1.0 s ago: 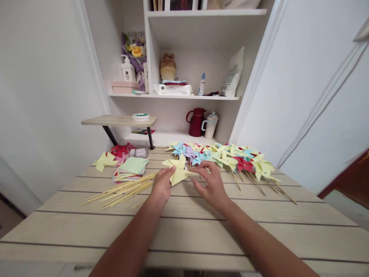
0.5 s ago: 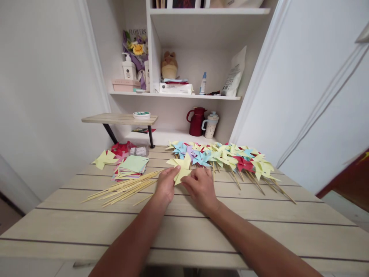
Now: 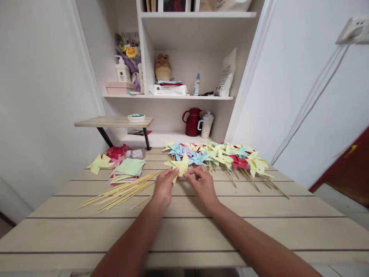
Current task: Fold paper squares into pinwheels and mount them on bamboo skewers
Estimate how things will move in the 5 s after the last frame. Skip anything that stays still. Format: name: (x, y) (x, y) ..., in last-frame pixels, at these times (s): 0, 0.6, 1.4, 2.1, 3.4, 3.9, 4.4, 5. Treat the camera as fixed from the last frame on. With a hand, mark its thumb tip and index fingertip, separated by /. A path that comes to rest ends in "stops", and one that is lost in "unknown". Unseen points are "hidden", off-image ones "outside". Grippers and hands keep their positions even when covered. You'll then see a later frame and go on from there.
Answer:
yellow paper pinwheel: (180, 166) (183, 167) (181, 167) (188, 170) (189, 172) (181, 168) (176, 167) (157, 160)
left hand: (181, 169)/(179, 171) (183, 170)/(181, 172) (182, 170)/(180, 172) (187, 172)/(185, 174) (187, 173)/(190, 174) (179, 171)/(179, 176) (175, 169)/(173, 172) (159, 162)/(154, 162)
right hand: (186, 173)/(186, 176) (187, 173)/(188, 176) (190, 169)/(190, 172) (187, 173)/(187, 173) (194, 173)/(190, 173) (201, 164)/(202, 153) (207, 160)/(207, 159) (206, 164)/(204, 167)

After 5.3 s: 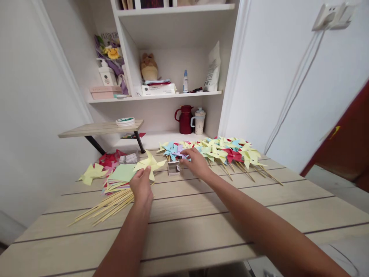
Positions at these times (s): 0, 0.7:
small box of pins: (174, 168) (189, 177)
right hand: (183, 161)/(180, 157) (192, 174)/(189, 174)

